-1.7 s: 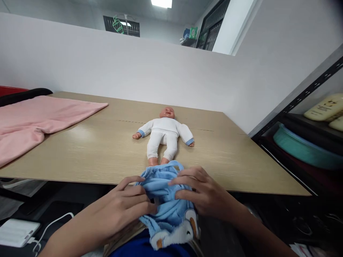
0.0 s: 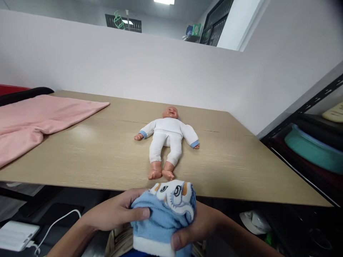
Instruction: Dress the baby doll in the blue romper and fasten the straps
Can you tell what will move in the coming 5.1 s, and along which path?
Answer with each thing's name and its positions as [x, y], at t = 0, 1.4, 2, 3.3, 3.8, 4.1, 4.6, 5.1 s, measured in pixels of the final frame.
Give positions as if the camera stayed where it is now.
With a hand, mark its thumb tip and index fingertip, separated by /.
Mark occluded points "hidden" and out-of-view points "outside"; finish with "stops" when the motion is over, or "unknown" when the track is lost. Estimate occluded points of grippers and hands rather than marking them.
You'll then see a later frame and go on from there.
blue romper with elephant bib: [162, 218] [168, 186] [171, 183] [183, 175] [182, 175] [182, 172] [182, 164] [186, 178]
left hand: [150, 216]/[164, 208] [159, 170]/[156, 161] [156, 166]/[160, 158] [185, 165]/[180, 161] [184, 163]/[183, 162] [173, 168]/[178, 168] [179, 163]/[183, 162] [187, 169]/[188, 164]
right hand: outside/[149, 218] [173, 179]/[166, 162] [172, 170]/[169, 158] [189, 165]/[185, 166] [198, 187]/[188, 182] [198, 171]/[186, 167] [193, 173]/[186, 173] [197, 177]/[196, 170]

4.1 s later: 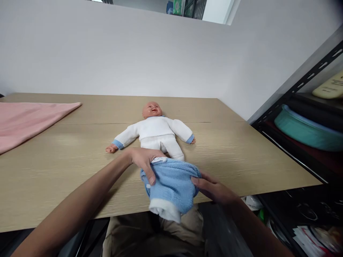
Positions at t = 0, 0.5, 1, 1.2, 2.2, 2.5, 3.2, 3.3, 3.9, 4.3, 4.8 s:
blue romper with elephant bib: [170, 186] [170, 174] [178, 187] [180, 189] [173, 180] [174, 174] [172, 167] [171, 167] [163, 161] [160, 148] [160, 142]
left hand: [157, 186]/[166, 178] [166, 175]/[171, 170] [178, 176]/[178, 169] [176, 179]/[181, 168] [173, 175]/[178, 164] [181, 178]/[174, 173] [152, 173]/[150, 173] [150, 166]/[148, 170] [147, 149]/[144, 151] [150, 136]/[146, 139] [150, 127]/[150, 129]
right hand: [190, 182]/[176, 176] [184, 185]/[176, 183] [190, 184]/[188, 175] [196, 187]/[193, 177] [189, 181]/[191, 169] [191, 174]/[188, 167] [183, 143]/[182, 146] [179, 146]/[178, 149] [170, 143]/[170, 143] [169, 128]/[169, 131] [169, 125]/[170, 128]

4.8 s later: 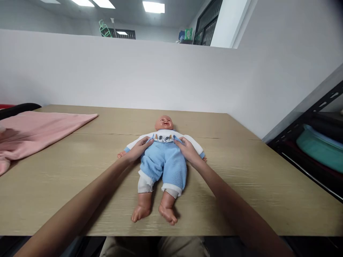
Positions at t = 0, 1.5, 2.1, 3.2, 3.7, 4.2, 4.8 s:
blue romper with elephant bib: [164, 157] [170, 161] [171, 165] [170, 163] [169, 160] stops
right hand: [174, 141]/[175, 144] [184, 147]/[185, 151] [188, 145]/[186, 148] [185, 146]/[187, 151] [186, 142]/[187, 145] [172, 138]/[171, 139] [184, 140]/[186, 142]

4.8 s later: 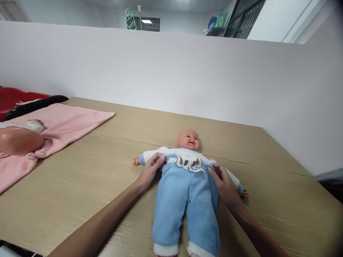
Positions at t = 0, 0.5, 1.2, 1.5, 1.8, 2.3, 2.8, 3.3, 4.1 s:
blue romper with elephant bib: [188, 193] [186, 192] [182, 194] [178, 189] [179, 189] [178, 186] [185, 195] [183, 191] [182, 181]
baby doll in white onesie: [188, 175] [186, 175] [183, 177] [179, 174] [181, 173] [180, 170] [185, 176] [183, 176] [181, 166]
left hand: [164, 156]/[165, 163] [165, 162]/[165, 164] [158, 172]/[162, 169] [154, 152]/[155, 154] [157, 148]/[158, 150] unknown
right hand: [208, 168]/[208, 168] [160, 158]/[153, 155] [170, 149]/[162, 147] [168, 154]/[167, 150] [173, 158]/[177, 158] [181, 154]/[182, 150] [190, 155]/[191, 156] [192, 159]/[194, 163] [212, 172]/[216, 158]

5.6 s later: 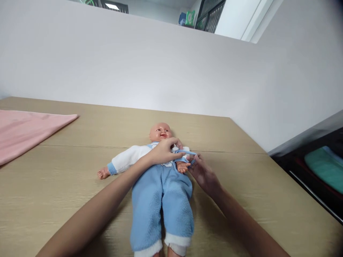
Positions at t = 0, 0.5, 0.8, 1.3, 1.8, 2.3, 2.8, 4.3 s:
blue romper with elephant bib: [163, 190] [162, 193] [163, 192] [163, 190] [164, 192] [163, 193] [169, 192] [162, 200]
left hand: [183, 154]/[181, 151] [179, 147]/[178, 145] [177, 146]/[178, 144] [171, 146]/[175, 142] [156, 147]/[155, 148] [145, 169]/[144, 169] [146, 166]/[141, 175] [170, 164]/[167, 144]

